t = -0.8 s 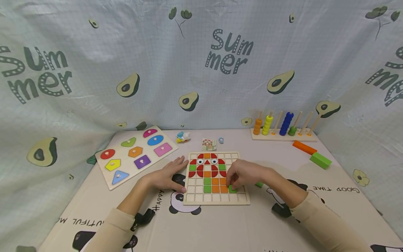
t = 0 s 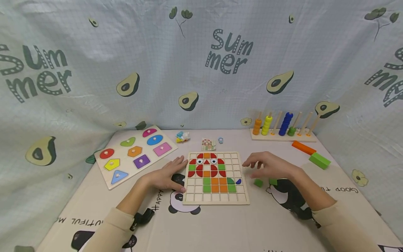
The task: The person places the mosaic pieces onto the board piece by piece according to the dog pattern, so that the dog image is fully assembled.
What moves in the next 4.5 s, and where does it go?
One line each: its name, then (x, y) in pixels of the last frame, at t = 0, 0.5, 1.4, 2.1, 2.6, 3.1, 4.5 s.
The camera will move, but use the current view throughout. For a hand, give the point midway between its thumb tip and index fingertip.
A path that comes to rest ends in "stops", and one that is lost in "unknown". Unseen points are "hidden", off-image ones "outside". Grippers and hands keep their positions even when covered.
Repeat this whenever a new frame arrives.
green square mosaic tile: (273, 181) (273, 180) (238, 162) (206, 192) (206, 197) stops
green square mosaic tile: (258, 183) (258, 183) (258, 183) (258, 183) (258, 183) (258, 183) (252, 173)
right hand: (244, 172) (269, 181) (236, 161) (201, 193) (201, 197) (210, 183) (249, 171)

